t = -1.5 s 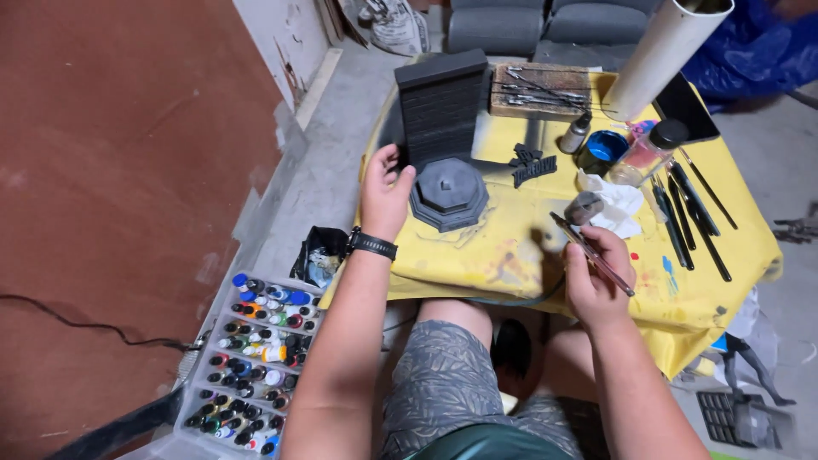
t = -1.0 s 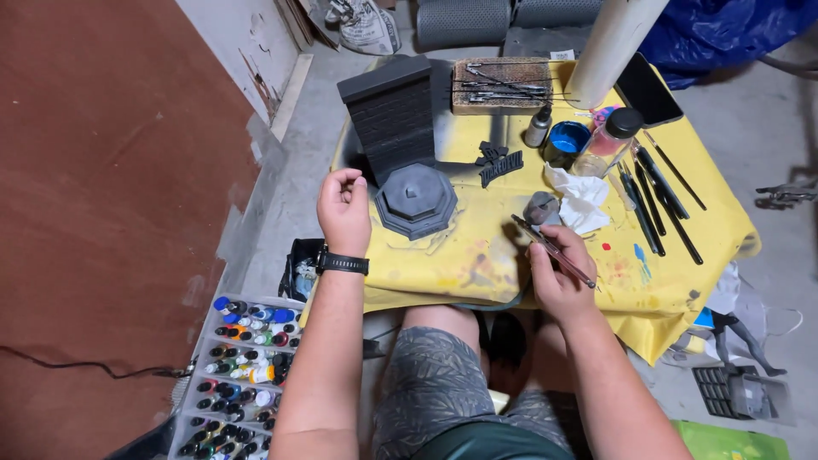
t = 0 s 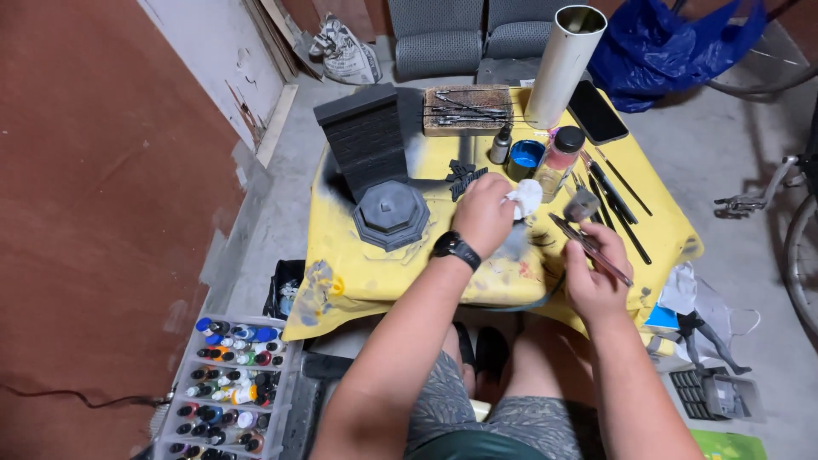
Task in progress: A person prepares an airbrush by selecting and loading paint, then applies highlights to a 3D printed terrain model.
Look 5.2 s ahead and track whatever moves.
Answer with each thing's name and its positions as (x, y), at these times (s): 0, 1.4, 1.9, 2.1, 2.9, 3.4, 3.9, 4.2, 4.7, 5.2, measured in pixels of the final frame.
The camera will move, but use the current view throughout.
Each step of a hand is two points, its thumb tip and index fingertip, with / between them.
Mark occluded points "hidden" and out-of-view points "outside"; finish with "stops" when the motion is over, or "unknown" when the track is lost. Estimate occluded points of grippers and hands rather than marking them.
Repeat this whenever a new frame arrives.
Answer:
airbrush with paint cup: (584, 244) (531, 198) (531, 199) (530, 200) (530, 200) (529, 200) (529, 200) (527, 199) (523, 203) (545, 283)
crumpled white tissue: (525, 198) (492, 201) (492, 200) (492, 201) (492, 201) (490, 201) (491, 201) (490, 203) (491, 206) (493, 192)
left hand: (511, 200)/(510, 195) (485, 203)/(491, 193) (485, 203)/(490, 192) (485, 202)/(490, 193) (485, 202)/(490, 193) (484, 203)/(491, 194) (484, 202)/(489, 193) (485, 203)/(491, 194) (486, 202)/(493, 194) (479, 201)/(481, 195)
right hand: (579, 239)/(590, 223) (521, 199)/(522, 186) (522, 200)/(524, 187) (522, 200)/(524, 187) (521, 200)/(524, 187) (521, 200)/(524, 187) (520, 200)/(523, 187) (520, 200)/(522, 187) (517, 205)/(518, 190) (534, 282)/(516, 271)

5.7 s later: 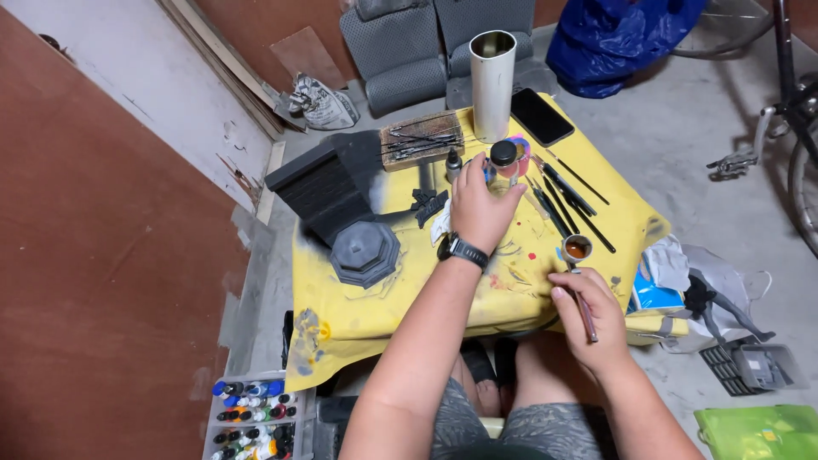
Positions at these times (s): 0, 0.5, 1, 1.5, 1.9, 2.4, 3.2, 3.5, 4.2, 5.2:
airbrush with paint cup: (578, 287) (581, 290) (514, 320) (507, 346) (565, 295) (579, 273) (609, 271) (609, 261) (548, 246) (471, 231)
clear labeled bottle: (502, 175) (506, 298) (468, 339) (464, 417) (461, 307) (450, 231) (452, 234) stops
black bottle cap: (504, 152) (524, 287) (485, 331) (490, 372) (543, 302) (555, 280) (582, 277) (579, 265) (505, 266) (501, 267)
clear plastic pipette: (537, 204) (537, 204) (537, 204) (537, 204) (537, 204) (537, 204) (530, 191) (506, 192) (417, 197) (425, 228)
left hand: (522, 187)/(484, 154) (526, 308)/(514, 283) (460, 353)/(450, 331) (463, 419)/(495, 416) (469, 327)/(462, 277) (469, 252)/(428, 210) (541, 212)/(545, 218) (537, 245)/(546, 237) (423, 196)/(417, 184) (432, 228)/(427, 217)
right hand: (558, 290)/(552, 277) (554, 306)/(553, 277) (484, 333)/(500, 326) (502, 383)/(491, 359) (538, 315)/(541, 291) (543, 286)/(559, 267) (569, 285)/(589, 263) (568, 278)/(592, 256) (516, 262)/(533, 237) (438, 265)/(457, 220)

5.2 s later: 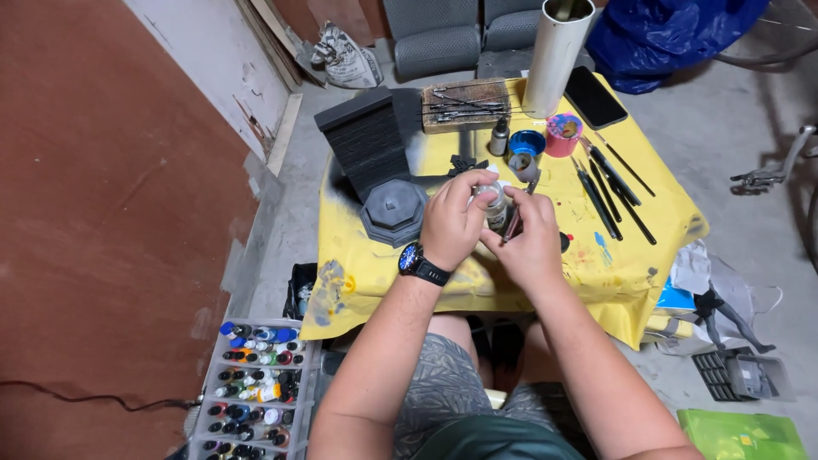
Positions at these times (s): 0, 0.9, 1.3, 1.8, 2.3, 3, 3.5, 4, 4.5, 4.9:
airbrush with paint cup: (521, 202) (514, 235) (510, 237) (509, 237) (510, 237) (517, 227) (526, 208) (543, 208) (548, 214) (549, 213)
clear labeled bottle: (493, 208) (490, 242) (487, 248) (484, 247) (484, 246) (490, 238) (502, 220) (503, 221) (507, 227) (509, 228)
clear plastic pipette: (484, 190) (478, 256) (467, 270) (460, 273) (459, 271) (479, 247) (484, 194) (511, 167) (542, 155) (545, 157)
left hand: (493, 190)/(489, 179) (481, 256)/(475, 255) (470, 270)/(464, 268) (465, 274)/(460, 271) (464, 274)/(457, 269) (480, 248)/(476, 237) (483, 194)/(478, 182) (506, 161)/(502, 152) (546, 153)/(545, 145) (554, 154)/(549, 153)
right hand: (481, 232)/(509, 189) (478, 257)/(497, 229) (471, 258)/(487, 234) (477, 249)/(484, 237) (479, 248)/(486, 237) (473, 254)/(502, 222) (481, 234)/(512, 202) (494, 234)/(529, 199) (499, 238)/(533, 204) (499, 238)/(534, 204)

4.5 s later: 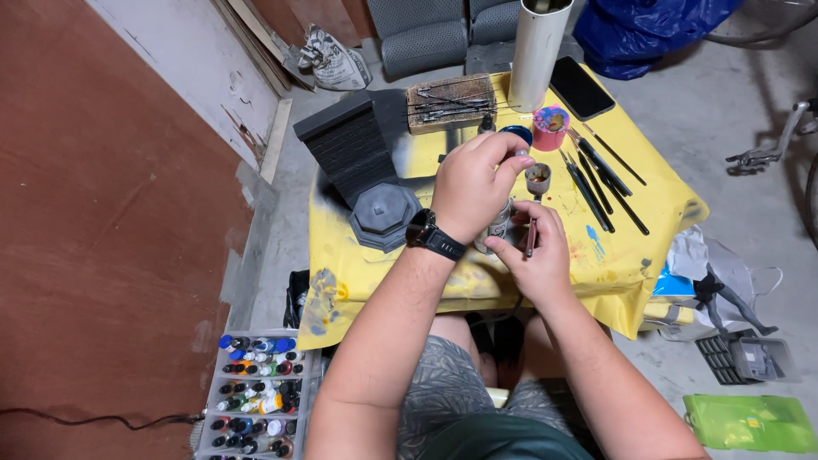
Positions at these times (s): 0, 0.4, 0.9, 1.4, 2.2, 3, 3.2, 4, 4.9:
airbrush with paint cup: (534, 212) (535, 211) (537, 212) (554, 217) (671, 270) (598, 236) (575, 214) (540, 194) (567, 204)
clear labeled bottle: (495, 227) (496, 229) (497, 229) (491, 225) (491, 225) (491, 225) (494, 230) (497, 225) (522, 223)
black bottle cap: hidden hidden hidden hidden hidden (491, 194) (494, 200) (504, 210) (532, 202)
clear plastic pipette: (523, 155) (527, 156) (531, 158) (503, 142) (580, 181) (572, 186) stops
left hand: (526, 153)/(525, 145) (534, 153)/(529, 152) (540, 152)/(531, 154) (497, 140)/(492, 132) (569, 211)/(572, 211) (509, 200)/(496, 165) (515, 209)/(494, 169) (506, 245)/(493, 207) (528, 238)/(512, 208)
right hand: (486, 240)/(519, 203) (486, 240)/(520, 203) (490, 238)/(520, 204) (518, 234)/(533, 208) (641, 275)/(652, 259) (567, 249)/(578, 228) (541, 227)/(551, 205) (508, 214)/(515, 189) (531, 210)/(554, 205)

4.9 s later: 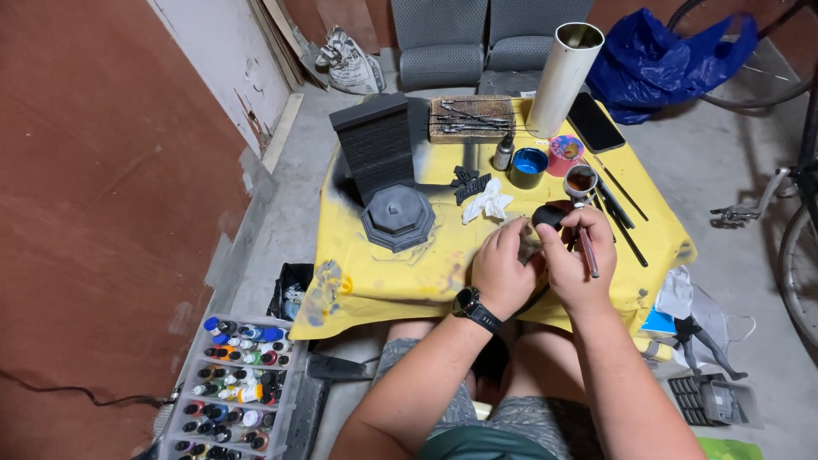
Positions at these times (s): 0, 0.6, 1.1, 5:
airbrush with paint cup: (582, 225) (638, 262) (623, 269) hidden
clear labeled bottle: (533, 239) (567, 166) (566, 173) (566, 173)
black bottle cap: (548, 218) (579, 145) stops
left hand: (538, 254)/(526, 223) (582, 183)/(558, 153) (516, 149)/(506, 137) outside
right hand: (546, 226)/(569, 224) (605, 265)/(623, 259) (598, 270)/(613, 264) unknown

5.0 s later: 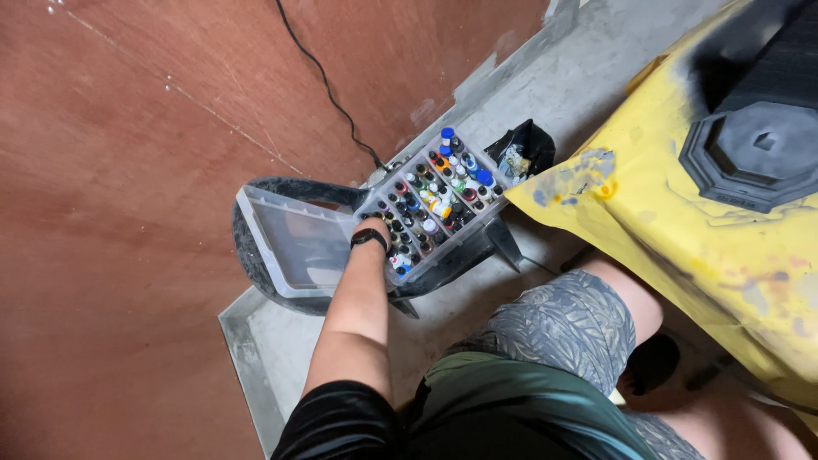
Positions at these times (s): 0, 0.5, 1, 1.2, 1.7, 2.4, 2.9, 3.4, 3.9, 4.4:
left hand: (363, 273)/(354, 270) (330, 312)/(320, 306) (305, 278)/(293, 271) (326, 252)/(315, 243) (573, 195)/(569, 195) outside outside outside stops

